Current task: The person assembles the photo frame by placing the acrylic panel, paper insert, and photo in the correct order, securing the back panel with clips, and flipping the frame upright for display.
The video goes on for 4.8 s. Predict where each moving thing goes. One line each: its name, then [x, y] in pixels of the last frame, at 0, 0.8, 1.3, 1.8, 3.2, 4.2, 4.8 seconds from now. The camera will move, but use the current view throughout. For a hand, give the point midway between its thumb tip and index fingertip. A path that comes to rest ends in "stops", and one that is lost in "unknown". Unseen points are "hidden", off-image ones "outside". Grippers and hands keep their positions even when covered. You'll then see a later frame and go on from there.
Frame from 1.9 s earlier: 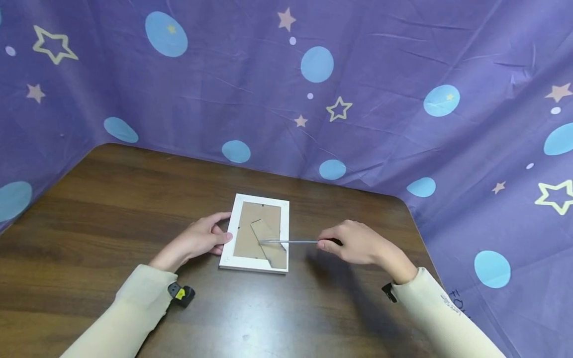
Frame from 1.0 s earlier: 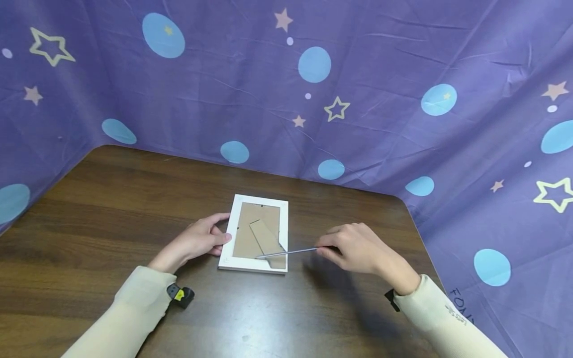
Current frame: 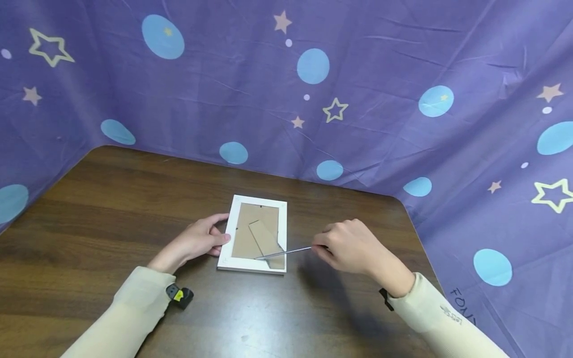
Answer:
screwdriver with black and yellow handle: [312, 248] [290, 234] [289, 233] [294, 238] [307, 251] [309, 255] [307, 257]
right hand: [311, 249] [292, 234] [289, 231] [293, 233] [307, 257] [308, 263] [310, 265]

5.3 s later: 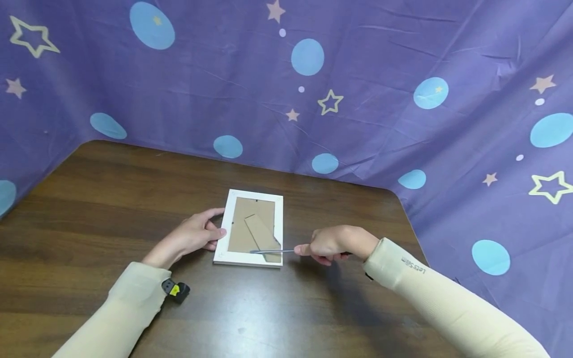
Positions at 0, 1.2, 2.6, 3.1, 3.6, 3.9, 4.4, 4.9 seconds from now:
screwdriver with black and yellow handle: [303, 251] [316, 242] [320, 239] [320, 238] [320, 233] [320, 227] [316, 218] [309, 209]
right hand: [305, 259] [314, 252] [319, 246] [319, 246] [320, 241] [318, 235] [313, 221] [305, 211]

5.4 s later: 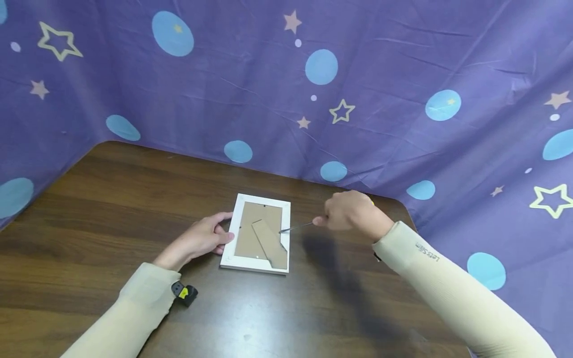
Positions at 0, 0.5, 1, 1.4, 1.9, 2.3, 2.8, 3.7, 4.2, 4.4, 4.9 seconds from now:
screwdriver with black and yellow handle: [321, 221] [326, 237] [325, 238] [325, 232] [322, 224] [317, 218] [323, 227] [346, 226] [352, 224] [354, 221] [350, 217]
right hand: [317, 225] [325, 244] [324, 244] [322, 237] [319, 227] [314, 221] [318, 230] [341, 231] [348, 227] [348, 226] [347, 220]

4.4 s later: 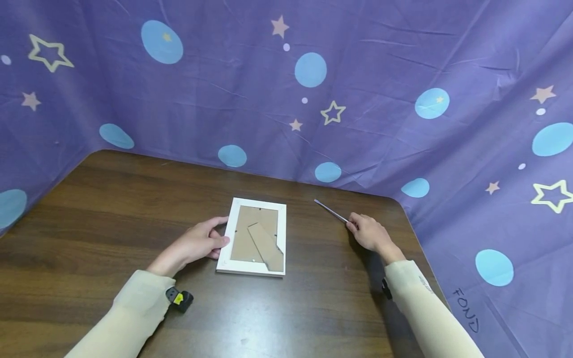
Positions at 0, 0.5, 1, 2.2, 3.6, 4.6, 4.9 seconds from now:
right hand: [344, 226] [342, 220] [340, 217] [289, 217] [274, 235] stops

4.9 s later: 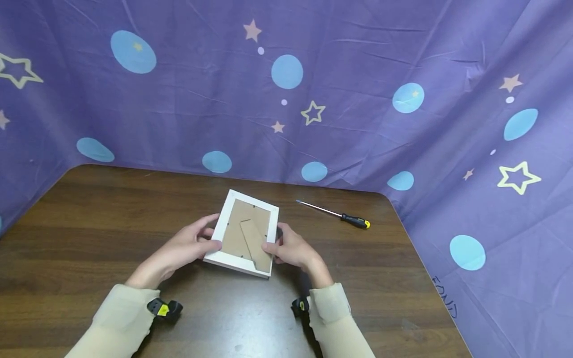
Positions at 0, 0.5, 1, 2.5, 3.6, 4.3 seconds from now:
white photo frame: [244, 233] [244, 229] [240, 223] [235, 217] [254, 219] [258, 230]
left hand: [214, 229] [215, 227] [212, 219] [227, 220] [246, 240] [254, 256]
right hand: [262, 236] [263, 234] [265, 231] [278, 207] stops

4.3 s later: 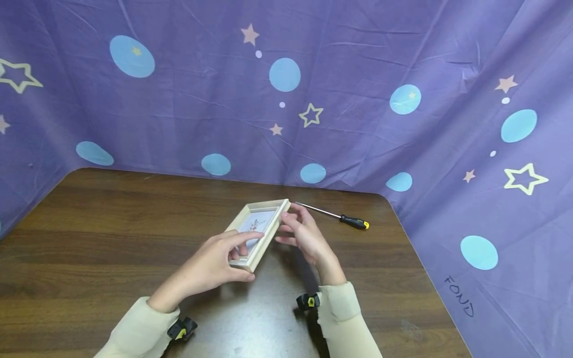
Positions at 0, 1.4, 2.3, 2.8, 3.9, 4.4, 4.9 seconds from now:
left hand: [252, 257] [244, 261] [227, 251] [225, 256] [226, 255] [226, 251] [226, 250]
right hand: [277, 208] [276, 221] [278, 221] [275, 223] [272, 233] [275, 231] [276, 231]

